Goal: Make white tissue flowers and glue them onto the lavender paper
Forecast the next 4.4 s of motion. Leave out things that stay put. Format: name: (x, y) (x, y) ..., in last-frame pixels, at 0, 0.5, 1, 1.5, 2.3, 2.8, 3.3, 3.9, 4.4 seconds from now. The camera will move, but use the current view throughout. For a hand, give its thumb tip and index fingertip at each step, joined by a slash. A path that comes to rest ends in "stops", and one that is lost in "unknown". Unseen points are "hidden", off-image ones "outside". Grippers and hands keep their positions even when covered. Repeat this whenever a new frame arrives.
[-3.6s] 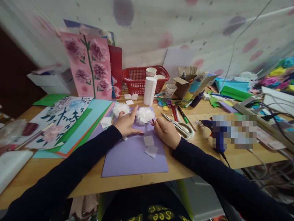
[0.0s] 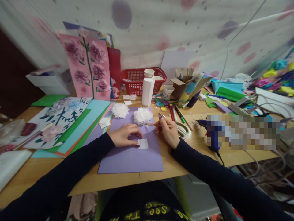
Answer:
wooden pencil: (154, 125) (148, 125) (147, 124) (156, 134) (153, 137) (157, 129) (159, 128) (166, 122) (160, 122)
white tissue square: (143, 144) (143, 143) (143, 143) (143, 143) (142, 139) (144, 130) (149, 133) (139, 143) (138, 145)
left hand: (139, 146)/(140, 139) (140, 146)/(141, 139) (140, 146)/(141, 138) (138, 139)/(139, 132) (135, 129)/(133, 131) (140, 125)/(140, 131) (146, 136)/(144, 136) (138, 144)/(141, 142) (137, 146)/(141, 144)
right hand: (160, 116)/(157, 126) (152, 125)/(151, 131) (150, 124)/(151, 131) (164, 122)/(161, 136) (157, 123)/(160, 139) (166, 117)/(166, 131) (164, 115)/(167, 127) (169, 112)/(169, 122) (161, 113)/(160, 123)

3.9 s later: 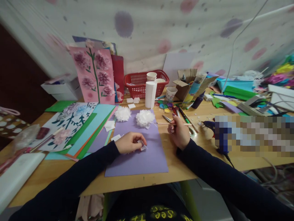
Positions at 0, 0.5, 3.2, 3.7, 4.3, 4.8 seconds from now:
wooden pencil: (169, 124) (164, 124) hidden hidden (168, 124) (162, 122)
lavender paper sheet: (136, 147) (136, 147) (138, 145) (138, 144) (134, 144) (131, 144)
white tissue square: (143, 146) (142, 148) hidden hidden hidden (127, 140)
left hand: (142, 146)/(145, 145) (141, 149)/(145, 147) (138, 145)/(148, 138) (137, 145)/(149, 139) (125, 139)/(137, 144) (121, 139)/(135, 146)
right hand: (173, 114)/(173, 124) (164, 115)/(164, 125) unknown

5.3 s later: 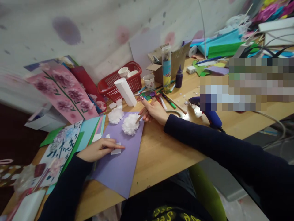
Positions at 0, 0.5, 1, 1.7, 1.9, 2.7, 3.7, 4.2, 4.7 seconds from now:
wooden pencil: (142, 116) (141, 115) (141, 119) (147, 125) (146, 127) (140, 129) hidden hidden (110, 173)
white tissue square: (116, 150) (133, 148) (133, 142) (139, 133) (137, 130) hidden hidden hidden hidden
left hand: (116, 148)/(125, 148) (133, 145)/(130, 146) (133, 141)/(133, 142) (135, 132)/(132, 132) (135, 131)/(133, 132) (136, 142)/(120, 121) (134, 144)/(121, 120) (129, 147)/(123, 120) (129, 162)/(124, 134)
right hand: (141, 97)/(139, 114) (142, 95)/(140, 111) (138, 104)/(141, 117) (147, 110)/(149, 125) (144, 124)/(147, 133) (142, 128)/(141, 130) unknown

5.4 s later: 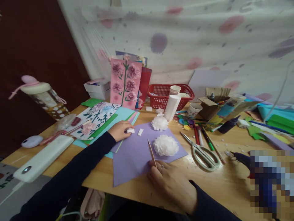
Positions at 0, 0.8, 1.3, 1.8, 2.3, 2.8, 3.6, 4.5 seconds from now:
wooden pencil: (152, 155) (146, 166) (146, 169) (152, 171) (159, 170) (160, 167) (159, 167) hidden
lavender paper sheet: (143, 149) (151, 156) (151, 157) stops
bunch of white tissue squares: (130, 130) (123, 123) (133, 131) (131, 121) (109, 99) (159, 132) (144, 116) (87, 82)
left hand: (131, 133)/(135, 129) (122, 124)/(129, 120) (139, 134)/(134, 132) (133, 122)/(135, 123) (110, 101)/(111, 99) (161, 141)/(166, 135) (157, 119)/(150, 120) (105, 79)/(99, 79)
right hand: (152, 173)/(152, 175) (138, 217)/(144, 185) (135, 196)/(140, 179) (152, 190)/(145, 182) (146, 198)/(146, 182) (150, 191)/(147, 183) (154, 187)/(147, 181) (189, 127)/(191, 120)

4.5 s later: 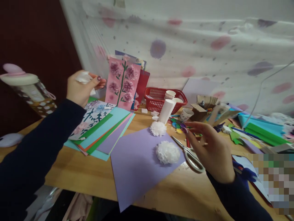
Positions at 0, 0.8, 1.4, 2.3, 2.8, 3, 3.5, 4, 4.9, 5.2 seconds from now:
wooden pencil: hidden (148, 150) (177, 171) (215, 155) (209, 154) (199, 148) (168, 139) (157, 141) (145, 141) (149, 162)
lavender paper sheet: (142, 160) (140, 159) (141, 158) (141, 158) (141, 158) (141, 158) (141, 158) (141, 158) (140, 159) (143, 171)
bunch of white tissue squares: (85, 79) (132, 132) (141, 150) (131, 134) (114, 124) (113, 127) (122, 132) (129, 137) (118, 127) (116, 126)
left hand: (104, 77)/(98, 77) (142, 141)/(140, 138) (145, 158)/(147, 153) (142, 131)/(144, 141) (120, 113)/(132, 125) (118, 114)/(132, 125) (126, 117)/(141, 128) (137, 125)/(147, 135) (121, 134)/(125, 123) (130, 175)/(132, 152)
right hand: (184, 130)/(185, 124) (139, 175)/(142, 157) (176, 197)/(165, 184) (198, 172)/(193, 161) (195, 173)/(190, 161) (188, 170)/(181, 159) (155, 156)/(155, 147) (147, 149)/(145, 151) (133, 162)/(137, 146) (140, 191)/(140, 168)

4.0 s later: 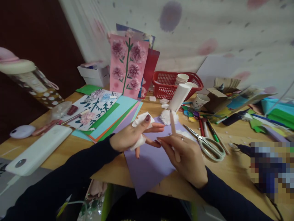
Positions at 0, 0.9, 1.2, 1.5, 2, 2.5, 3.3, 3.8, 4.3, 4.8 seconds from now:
wooden pencil: (174, 132) (157, 132) (163, 153) (172, 164) (183, 174) (175, 164) (215, 168) (223, 155) (232, 153) (218, 149)
lavender paper sheet: (155, 150) (152, 149) (156, 161) (158, 162) (162, 158) (158, 153) (158, 142) stops
bunch of white tissue squares: (141, 128) (126, 117) stops
left hand: (151, 115)/(161, 126) (131, 124)/(133, 113) (144, 165)/(144, 143) (145, 158)/(145, 137) (151, 141)/(143, 127) (147, 129)/(145, 127) (171, 160)/(170, 148) (178, 155)/(173, 156) (175, 166)/(175, 161) (180, 150)/(177, 152)
right hand: (163, 141)/(160, 143) (145, 152)/(148, 137) (155, 181)/(153, 158) (169, 196)/(162, 171) (175, 200)/(173, 182) (176, 187)/(167, 175) (207, 187)/(199, 179) (210, 170)/(206, 164) (214, 166)/(209, 158) (208, 166)/(201, 159)

